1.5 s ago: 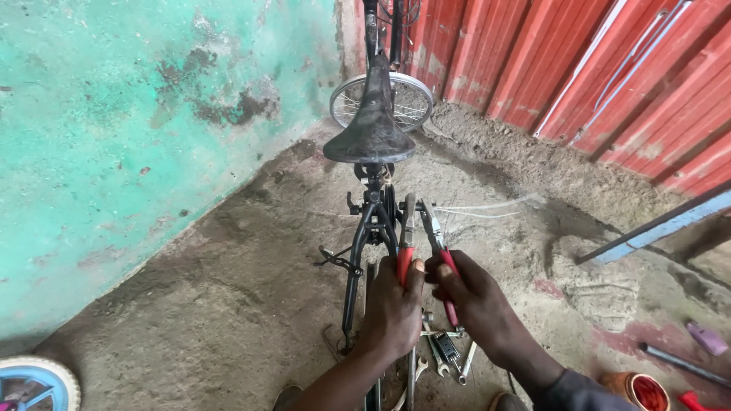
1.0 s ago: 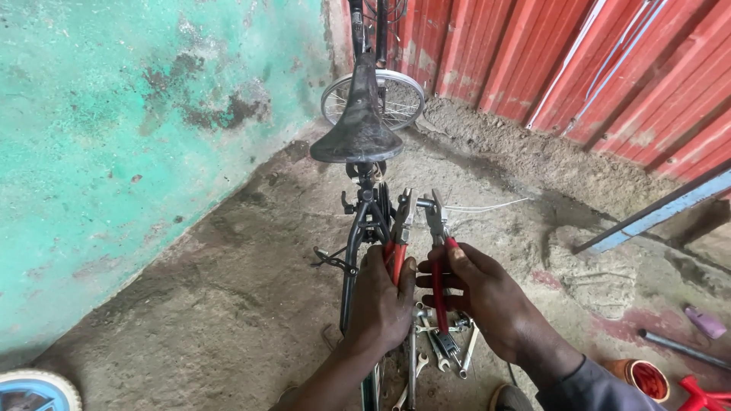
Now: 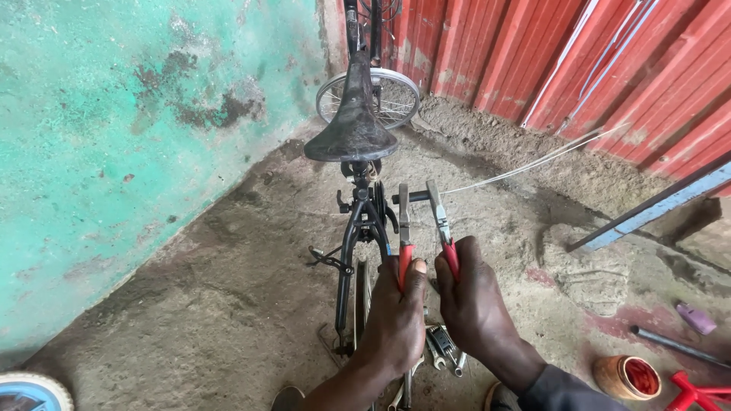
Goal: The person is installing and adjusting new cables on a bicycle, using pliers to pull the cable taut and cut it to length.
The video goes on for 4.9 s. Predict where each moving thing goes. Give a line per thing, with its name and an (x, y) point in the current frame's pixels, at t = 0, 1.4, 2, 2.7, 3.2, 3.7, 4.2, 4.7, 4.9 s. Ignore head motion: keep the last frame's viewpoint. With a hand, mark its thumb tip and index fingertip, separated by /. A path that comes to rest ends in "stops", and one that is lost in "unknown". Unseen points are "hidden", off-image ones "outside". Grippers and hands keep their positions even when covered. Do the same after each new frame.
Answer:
pliers with orange-red handles: (405, 240) (396, 230) (398, 228) (403, 293) (387, 250) (378, 239) (387, 240) stops
cable cutters with red handles: (447, 237) (431, 227) (428, 223) (474, 265) (440, 242) (420, 243) stops
short black cable housing piece: (417, 196) (406, 190) (403, 185) (432, 254) (407, 209) (400, 198) (409, 201) (407, 200) (403, 201)
thin silver wire cable: (520, 170) (504, 185) (507, 182) (517, 214) (525, 236) (475, 233) (459, 226) stops
left hand: (418, 261)/(421, 282) (411, 241)/(413, 253) (408, 239)/(420, 248) (395, 281)/(406, 329) (393, 270)/(399, 290) (390, 258)/(384, 257) (397, 258)/(385, 248) (397, 257)/(385, 250) (398, 258)/(390, 259)
right hand: (440, 256)/(448, 272) (431, 245)/(414, 257) (430, 243)/(434, 251) (495, 260)/(508, 251) (432, 266)/(438, 243) (415, 264)/(409, 284) (421, 258)/(418, 286) (420, 255)/(418, 281) (415, 260)/(408, 277)

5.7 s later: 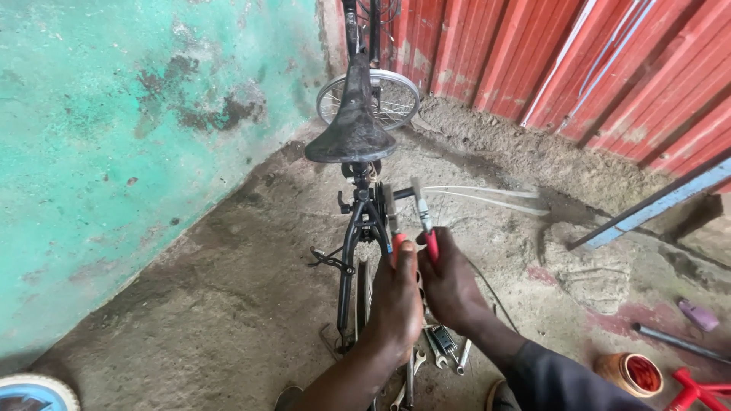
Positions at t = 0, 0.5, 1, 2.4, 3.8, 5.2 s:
pliers with orange-red handles: (396, 232) (392, 237) (395, 239) (397, 240) (299, 217) (357, 221)
cable cutters with red handles: (427, 226) (425, 233) (432, 234) (439, 241) (588, 204) (419, 268)
short black cable housing piece: (402, 193) (402, 201) (408, 200) (415, 204) (298, 172) (348, 174)
thin silver wire cable: (482, 194) (472, 201) (474, 195) (485, 212) (634, 205) (489, 223)
left hand: (405, 244)/(416, 259) (401, 248)/(405, 260) (406, 250)/(409, 263) (408, 254)/(408, 262) (321, 235)/(327, 237) (389, 241)/(391, 237)
right hand: (419, 248)/(419, 255) (416, 257)/(409, 267) (424, 258)/(416, 266) (432, 250)/(416, 272) (563, 215)/(555, 211) (418, 290)/(413, 301)

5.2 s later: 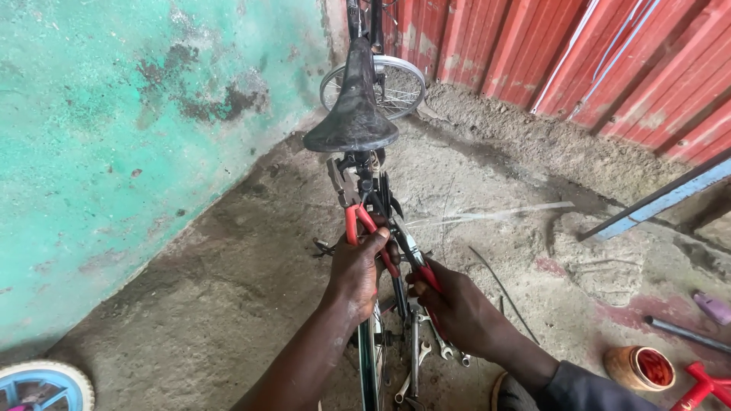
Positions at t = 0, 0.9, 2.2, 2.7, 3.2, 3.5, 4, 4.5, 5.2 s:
pliers with orange-red handles: (355, 211) (377, 222) (289, 235) (360, 244) (407, 268) (402, 263) (400, 263) (424, 280) outside
cable cutters with red handles: (416, 260) (467, 360) stops
short black cable housing piece: (345, 163) (379, 177) (313, 199) (378, 186) (438, 220) (438, 220) (438, 223) (439, 232) (457, 229)
left hand: (388, 232)/(390, 228) (400, 259)/(402, 250) (300, 253)/(287, 240) (360, 259)/(373, 252) (410, 283)/(423, 303) (415, 286)/(419, 288) (414, 285)/(392, 233) (422, 294)/(438, 302) (457, 406)/(431, 386)
right hand: (417, 282)/(413, 292) (436, 277)/(440, 256) (476, 251)/(469, 250) (437, 234)/(431, 220) (443, 231)/(447, 217) (444, 232)/(450, 224) (440, 235)/(441, 223) (452, 238)/(449, 242) (481, 235)/(473, 233)

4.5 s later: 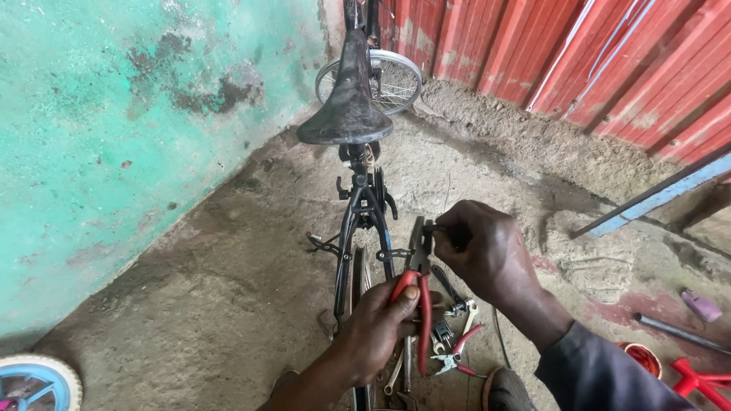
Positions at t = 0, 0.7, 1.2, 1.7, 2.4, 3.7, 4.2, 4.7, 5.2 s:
pliers with orange-red handles: (416, 276) (436, 407) (423, 402) (455, 368) stops
short black cable housing piece: (432, 228) (450, 225) (435, 251) (434, 216) (402, 215) (400, 238) (371, 214) (380, 227) (371, 230)
left hand: (413, 291)/(430, 299) (447, 402)/(422, 383) outside/(422, 408) (401, 208)/(433, 220) (393, 211)/(404, 208) (391, 234)/(399, 227) (387, 219)/(384, 212) (388, 231)/(387, 213) (370, 236)/(370, 212)
right hand: (444, 235)/(441, 238) (473, 232)/(466, 230) (455, 256)/(451, 258) (441, 230)/(446, 212) (423, 215)/(417, 210) (418, 245)/(417, 234) (426, 224)/(421, 210) (407, 225)/(397, 214) (399, 222)/(383, 222)

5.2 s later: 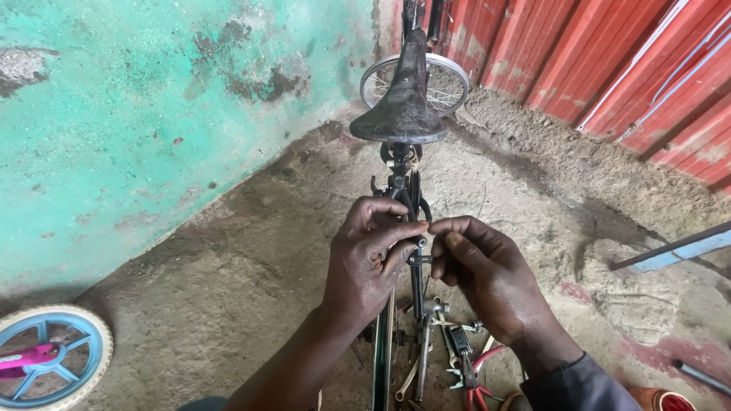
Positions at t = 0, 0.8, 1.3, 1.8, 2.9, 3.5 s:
short black cable housing piece: (418, 241) (422, 226) (432, 230) (439, 238) (428, 247) (444, 249)
left hand: (416, 247)/(422, 223) (415, 229)/(415, 218) (426, 233)/(425, 219) (433, 237)/(444, 226) (442, 250)/(439, 235) (450, 253)/(446, 236)
right hand: (448, 237)/(431, 234) (445, 243)/(445, 229) (442, 245)/(448, 227) (441, 244)/(446, 229) (434, 252)/(435, 240) (430, 254)/(427, 239)

